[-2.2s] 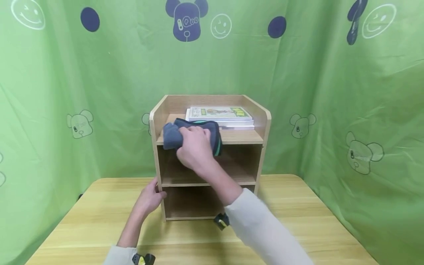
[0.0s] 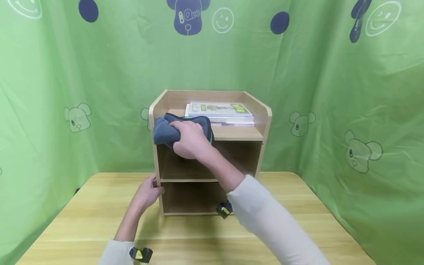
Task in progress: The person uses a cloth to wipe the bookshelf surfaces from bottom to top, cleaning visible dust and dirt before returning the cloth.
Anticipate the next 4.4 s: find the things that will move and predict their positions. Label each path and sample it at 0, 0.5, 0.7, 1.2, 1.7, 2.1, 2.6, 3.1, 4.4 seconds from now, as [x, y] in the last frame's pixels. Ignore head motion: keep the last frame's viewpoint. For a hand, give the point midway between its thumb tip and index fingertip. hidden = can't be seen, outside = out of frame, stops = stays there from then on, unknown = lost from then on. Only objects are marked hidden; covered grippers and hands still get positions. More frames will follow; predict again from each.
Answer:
blue-gray and green cloth: [183, 132] [182, 131] [184, 132] [184, 132] [184, 132] [184, 132] [184, 132] [184, 133] [180, 113]
left hand: [176, 179] [176, 179] [176, 179] [176, 179] [175, 179] [176, 178] [172, 146] [213, 131] [198, 111]
right hand: [184, 133] [187, 125] [199, 119] [273, 143] [263, 168] stops

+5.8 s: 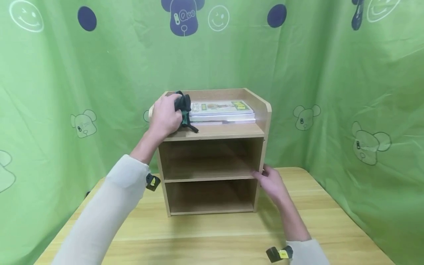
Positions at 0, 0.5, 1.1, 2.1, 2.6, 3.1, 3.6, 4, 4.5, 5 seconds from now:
blue-gray and green cloth: [179, 110] [182, 110] [173, 112] [177, 107] [177, 107] [176, 104] [174, 105] [173, 107] [177, 102] [177, 99]
left hand: [191, 105] [192, 105] [190, 131] [192, 120] [197, 117] [193, 117] [189, 119] [191, 122] [192, 118] [192, 112]

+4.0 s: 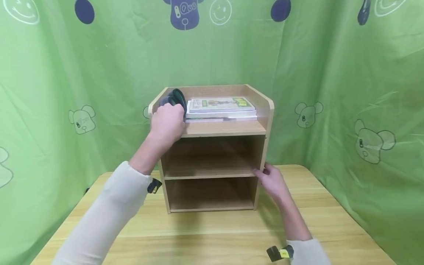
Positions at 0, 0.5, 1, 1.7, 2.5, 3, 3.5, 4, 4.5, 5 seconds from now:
blue-gray and green cloth: [174, 103] [177, 99] [178, 95] [177, 101] [179, 95] [178, 96] [176, 104] [174, 109] [173, 111] [153, 89]
left hand: [191, 119] [193, 115] [193, 108] [191, 121] [193, 103] [193, 114] [190, 124] [192, 130] [188, 125] [155, 98]

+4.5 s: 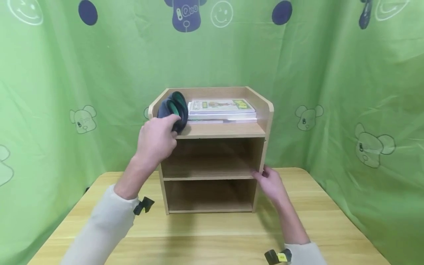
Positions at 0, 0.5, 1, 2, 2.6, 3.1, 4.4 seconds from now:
blue-gray and green cloth: [173, 112] [153, 90] [159, 90] [161, 92] [151, 100] [154, 97] [160, 93]
left hand: [188, 126] [155, 99] [180, 94] [174, 94] [168, 104] [171, 100] [172, 94]

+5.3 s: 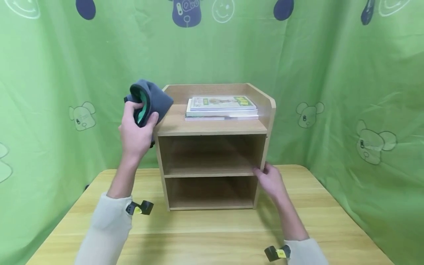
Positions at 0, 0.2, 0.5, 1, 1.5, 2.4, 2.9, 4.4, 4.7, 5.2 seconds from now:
blue-gray and green cloth: [148, 104] [148, 114] [148, 128] [157, 172] [160, 199] [168, 210] [159, 176] [168, 213] [166, 206] [156, 184]
left hand: [163, 108] [160, 116] [161, 127] [170, 174] [168, 203] [181, 214] [171, 176] [190, 210] [190, 205] [178, 180]

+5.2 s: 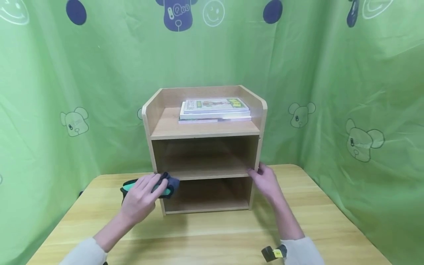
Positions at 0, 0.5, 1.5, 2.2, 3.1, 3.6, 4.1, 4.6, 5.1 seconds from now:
blue-gray and green cloth: [150, 188] [145, 146] [154, 140] [156, 141] [244, 139] [209, 138] [155, 140] [183, 139] [240, 138]
left hand: [172, 182] [161, 143] [174, 139] [180, 140] [269, 138] [232, 138] [177, 141] [207, 139] [263, 137]

